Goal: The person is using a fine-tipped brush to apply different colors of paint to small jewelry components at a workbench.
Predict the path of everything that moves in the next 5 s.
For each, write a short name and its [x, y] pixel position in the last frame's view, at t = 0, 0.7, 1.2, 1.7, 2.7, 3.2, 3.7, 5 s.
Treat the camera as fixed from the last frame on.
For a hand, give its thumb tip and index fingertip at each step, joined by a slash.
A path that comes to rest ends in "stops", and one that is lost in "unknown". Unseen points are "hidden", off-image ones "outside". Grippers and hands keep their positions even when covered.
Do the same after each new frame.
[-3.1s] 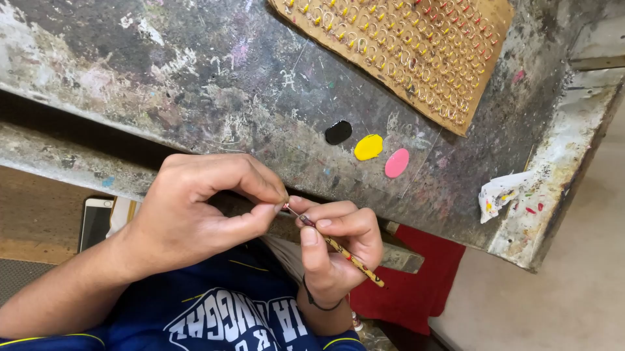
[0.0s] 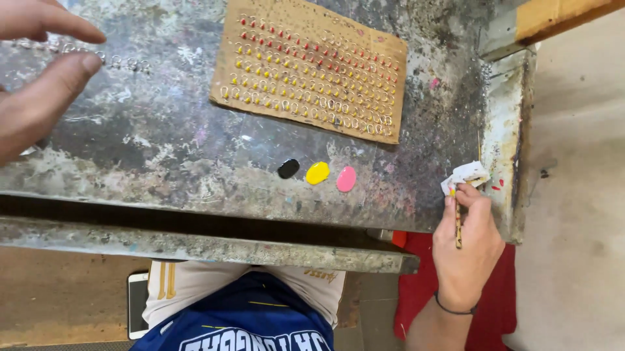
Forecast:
fine-tipped paint brush: [458, 218] [447, 269] [414, 272] [338, 253] [336, 271] [338, 270] [377, 205] [356, 265]
small metal jewelry piece: [145, 67] [154, 73] [170, 94] [276, 240] [302, 268] [293, 262] [251, 237] [252, 230]
left hand: [86, 57]/[91, 39] [144, 69]/[146, 71] [155, 93]/[157, 94] [267, 244]/[272, 236] [293, 263]/[299, 260] [287, 260]/[288, 259] [246, 239]/[246, 237] [245, 231]/[240, 236]
right hand: [455, 200]/[461, 199] [429, 243]/[438, 240] [391, 251]/[398, 247] [301, 251]/[307, 235] [301, 272]/[308, 262] [307, 267]/[319, 258] [364, 193]/[361, 193] [350, 268]/[355, 250]

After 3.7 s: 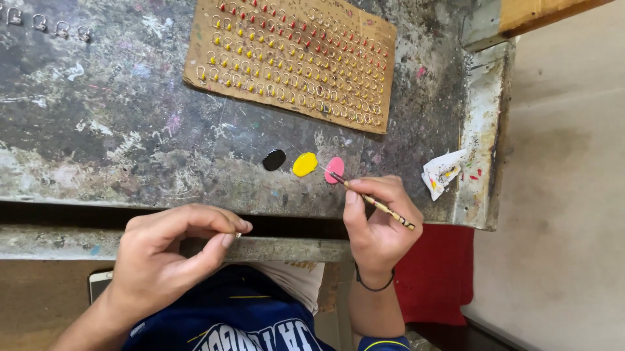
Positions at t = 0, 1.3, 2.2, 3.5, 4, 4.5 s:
fine-tipped paint brush: [369, 199] [350, 261] [294, 253] stops
right hand: [355, 186]/[353, 186] [344, 264]/[349, 245] [267, 243]/[285, 245] [266, 243]/[284, 244] stops

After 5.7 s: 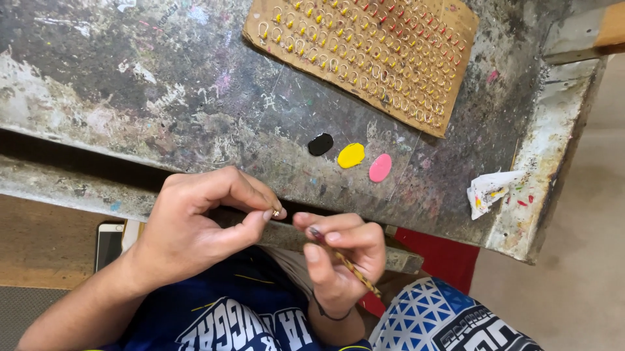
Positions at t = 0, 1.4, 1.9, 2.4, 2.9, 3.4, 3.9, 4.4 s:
fine-tipped paint brush: [342, 258] [429, 212] [427, 210] [420, 264] [332, 249] [331, 247] [329, 249] [360, 255]
right hand: [311, 245]/[333, 241] [409, 193]/[411, 193] [407, 189]/[410, 190] [403, 250]/[412, 243] [305, 232]/[321, 236] [303, 229]/[318, 231] [301, 232]/[316, 234] [337, 236]/[352, 240]

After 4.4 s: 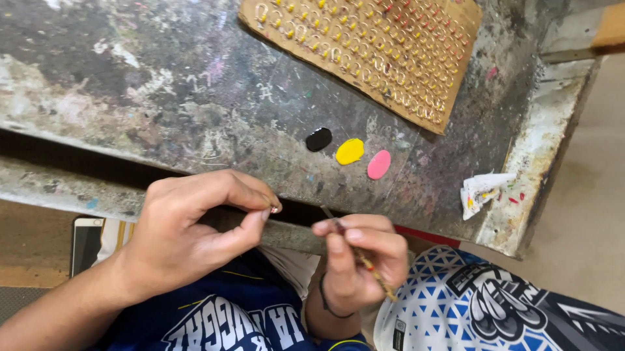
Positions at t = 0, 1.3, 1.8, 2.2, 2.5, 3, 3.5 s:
fine-tipped paint brush: [360, 255] [429, 213] [344, 257] [332, 250] stops
right hand: [337, 235]/[352, 239] [407, 191]/[410, 191] [310, 235]/[327, 240] [299, 230]/[317, 234] stops

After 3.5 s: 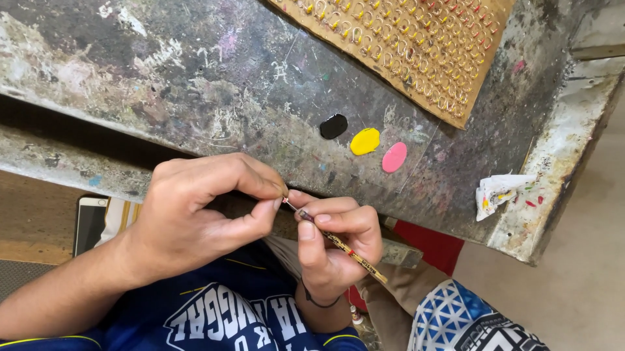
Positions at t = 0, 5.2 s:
fine-tipped paint brush: [337, 243] [451, 268]
right hand: [307, 220]/[322, 226] [436, 244]/[439, 241]

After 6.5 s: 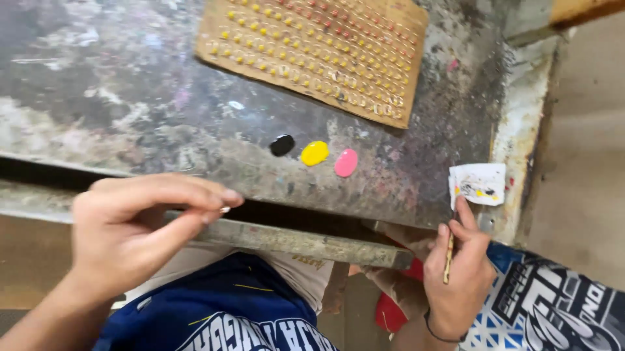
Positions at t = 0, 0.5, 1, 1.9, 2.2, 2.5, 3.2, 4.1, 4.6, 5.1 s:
fine-tipped paint brush: [450, 248] [420, 240] [389, 194] [395, 255] [312, 257] [308, 251] [306, 248] [305, 248] [304, 249] [334, 253]
small metal jewelry piece: [225, 209] [250, 220] [259, 215] [253, 214] [253, 214] [252, 215] [252, 214] [252, 214] [250, 214] [245, 215]
left hand: [218, 210]/[219, 208] [245, 224]/[244, 214] [249, 214]/[252, 220] [245, 216]/[239, 221] [244, 216]/[240, 221] [246, 216]/[239, 223] [247, 214]/[238, 223] [246, 215]/[239, 222] [246, 214]/[237, 223] [237, 214]/[235, 221]
right hand: [449, 227]/[457, 231] [400, 218]/[407, 220] [363, 171]/[365, 175] [365, 229]/[379, 227] [286, 241]/[306, 244] [281, 235]/[297, 239] [278, 233]/[294, 236] [278, 233]/[295, 236] [277, 234]/[292, 237] [313, 231]/[327, 232]

